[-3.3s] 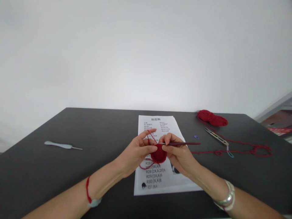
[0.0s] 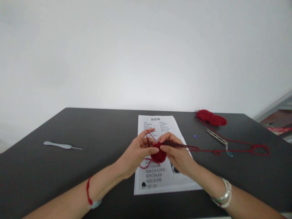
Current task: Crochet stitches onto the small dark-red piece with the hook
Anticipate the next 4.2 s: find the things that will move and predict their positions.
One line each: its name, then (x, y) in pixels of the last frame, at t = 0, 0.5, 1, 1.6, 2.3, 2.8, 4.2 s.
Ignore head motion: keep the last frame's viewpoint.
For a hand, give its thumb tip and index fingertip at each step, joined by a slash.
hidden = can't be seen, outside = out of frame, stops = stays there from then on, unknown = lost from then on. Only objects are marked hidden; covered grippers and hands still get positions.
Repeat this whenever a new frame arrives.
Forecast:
small round dark-red crochet piece: (159, 153) (162, 149) (159, 145) (160, 147) (157, 147) (156, 153) (154, 151)
left hand: (160, 149)/(155, 130) (159, 154)/(156, 127) (160, 150)/(154, 128) (156, 149)/(157, 130) (155, 143)/(154, 127) (158, 146)/(154, 127) (157, 145)/(151, 127)
right hand: (160, 147)/(163, 143) (165, 144)/(169, 139) (163, 145)/(168, 138) (166, 146)/(170, 139) (162, 146)/(167, 141) (160, 148)/(164, 145) (163, 143)/(166, 142)

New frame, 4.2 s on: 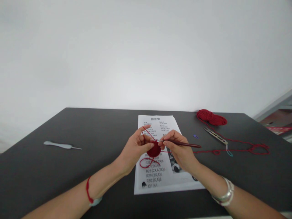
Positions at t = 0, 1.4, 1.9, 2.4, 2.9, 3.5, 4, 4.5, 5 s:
small round dark-red crochet piece: (154, 150) (153, 151) (149, 161) (148, 163) stops
crochet hook with dark wooden handle: (179, 144) (180, 166) (173, 160) (171, 162) (170, 162) (170, 163) (169, 157) (164, 147) (164, 146)
left hand: (157, 144)/(151, 127) (153, 145)/(149, 129) (150, 152)/(144, 139) (149, 152)/(143, 141) (147, 154)/(143, 142) (146, 154)/(143, 141) (147, 154)/(142, 142) (145, 157)/(143, 143) (146, 158)/(144, 143)
right hand: (163, 143)/(166, 141) (162, 151)/(163, 158) (158, 155)/(161, 158) (156, 157)/(158, 160) (155, 158)/(158, 161) (154, 159)/(157, 161) (154, 156)/(156, 156) (151, 148)/(155, 151) (151, 148)/(155, 151)

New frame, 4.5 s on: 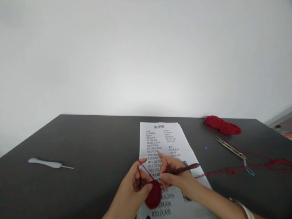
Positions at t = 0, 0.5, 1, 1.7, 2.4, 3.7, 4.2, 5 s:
small round dark-red crochet piece: (153, 195) (154, 195) (154, 195) (154, 193) (159, 182) (158, 179) (157, 179) (157, 175)
crochet hook with dark wooden handle: (175, 172) (175, 171) (174, 171) (175, 171) (188, 169) (190, 168) (194, 176) (186, 210)
left hand: (151, 183)/(147, 161) (151, 184)/(148, 161) (151, 184)/(148, 160) (153, 181)/(148, 159) (159, 173)/(151, 149) (159, 171)/(151, 147) (158, 170)/(150, 147) (155, 168)/(150, 147)
right hand: (160, 176)/(163, 176) (159, 175)/(163, 176) (159, 176)/(164, 177) (159, 175)/(163, 175) (170, 169)/(173, 168) (171, 167)/(175, 168) (171, 171)/(176, 174) (168, 185)/(169, 202)

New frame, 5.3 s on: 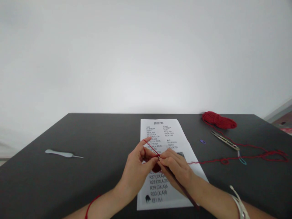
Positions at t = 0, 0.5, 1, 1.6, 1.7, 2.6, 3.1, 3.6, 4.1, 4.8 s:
small round dark-red crochet piece: (156, 165) (156, 166) (153, 161) (154, 165) (156, 166) (156, 170) (152, 164) (149, 170) (154, 164) (154, 162)
crochet hook with dark wooden handle: (177, 182) (175, 190) (184, 161) (185, 158) (183, 154) (173, 190) (187, 159) (189, 156) (178, 152) (186, 163)
left hand: (160, 158)/(151, 139) (159, 155)/(150, 136) (152, 155)/(153, 138) (154, 157)/(154, 140) (156, 158)/(154, 140) (160, 159)/(154, 143) (157, 156)/(155, 141) (155, 165)/(159, 147) (158, 157)/(155, 142) (157, 155)/(153, 140)
right hand: (161, 165)/(162, 173) (162, 166)/(160, 174) (165, 154)/(169, 162) (166, 156)/(171, 160) (166, 153)/(172, 157) (162, 166)/(159, 172) (168, 158)/(172, 158) (172, 162)/(178, 159) (166, 149)/(170, 152) (166, 158)/(171, 162)

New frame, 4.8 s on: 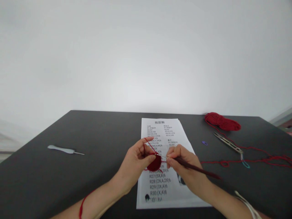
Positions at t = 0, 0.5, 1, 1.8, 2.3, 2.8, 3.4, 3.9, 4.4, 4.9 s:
small round dark-red crochet piece: (155, 162) (156, 167) (154, 161) (156, 163) (156, 168) (150, 167) (155, 164) (154, 165) (156, 163) (156, 167)
crochet hook with dark wooden handle: (188, 165) (178, 185) (182, 184) (180, 153) (184, 182) (192, 162) (183, 153) (190, 163) (184, 186) (179, 183)
left hand: (158, 155)/(154, 140) (161, 160)/(157, 143) (156, 153)/(152, 137) (157, 155)/(156, 139) (160, 159)/(159, 143) (156, 161)/(159, 144) (158, 158)/(158, 144) (158, 157)/(156, 143) (157, 155)/(155, 144) (161, 159)/(158, 146)
right hand: (167, 159)/(172, 163) (162, 167)/(160, 176) (164, 165)/(165, 171) (166, 152)/(171, 155) (164, 165)/(163, 170) (169, 160)/(174, 162) (170, 152)/(174, 155) (168, 158)/(173, 162) (166, 164)/(166, 171) (161, 164)/(161, 171)

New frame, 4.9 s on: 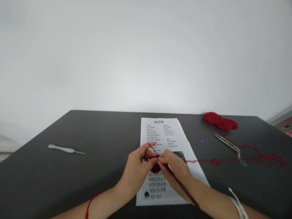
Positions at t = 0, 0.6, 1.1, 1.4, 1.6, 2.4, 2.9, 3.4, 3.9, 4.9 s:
small round dark-red crochet piece: (156, 166) (154, 159) (152, 159) (153, 160) (155, 163) (150, 164) (147, 169) (156, 163) stops
crochet hook with dark wooden handle: (177, 181) (181, 185) (186, 176) (188, 160) (180, 158) (188, 161) (190, 156) (186, 157) (187, 171) (184, 185)
left hand: (161, 158)/(158, 145) (155, 153)/(155, 139) (151, 153)/(155, 145) (153, 155)/(153, 156) (158, 155)/(156, 139) (155, 159)/(158, 142) (154, 164)/(160, 149) (159, 156)/(158, 143) (158, 155)/(156, 144) (157, 153)/(154, 144)
right hand: (160, 163)/(160, 170) (163, 164)/(163, 171) (166, 163)/(167, 171) (166, 157)/(171, 161) (162, 156)/(167, 159) (167, 158)/(172, 159) (172, 160)/(178, 158) (169, 155)/(172, 157) (167, 160)/(171, 165) (166, 162)/(166, 168)

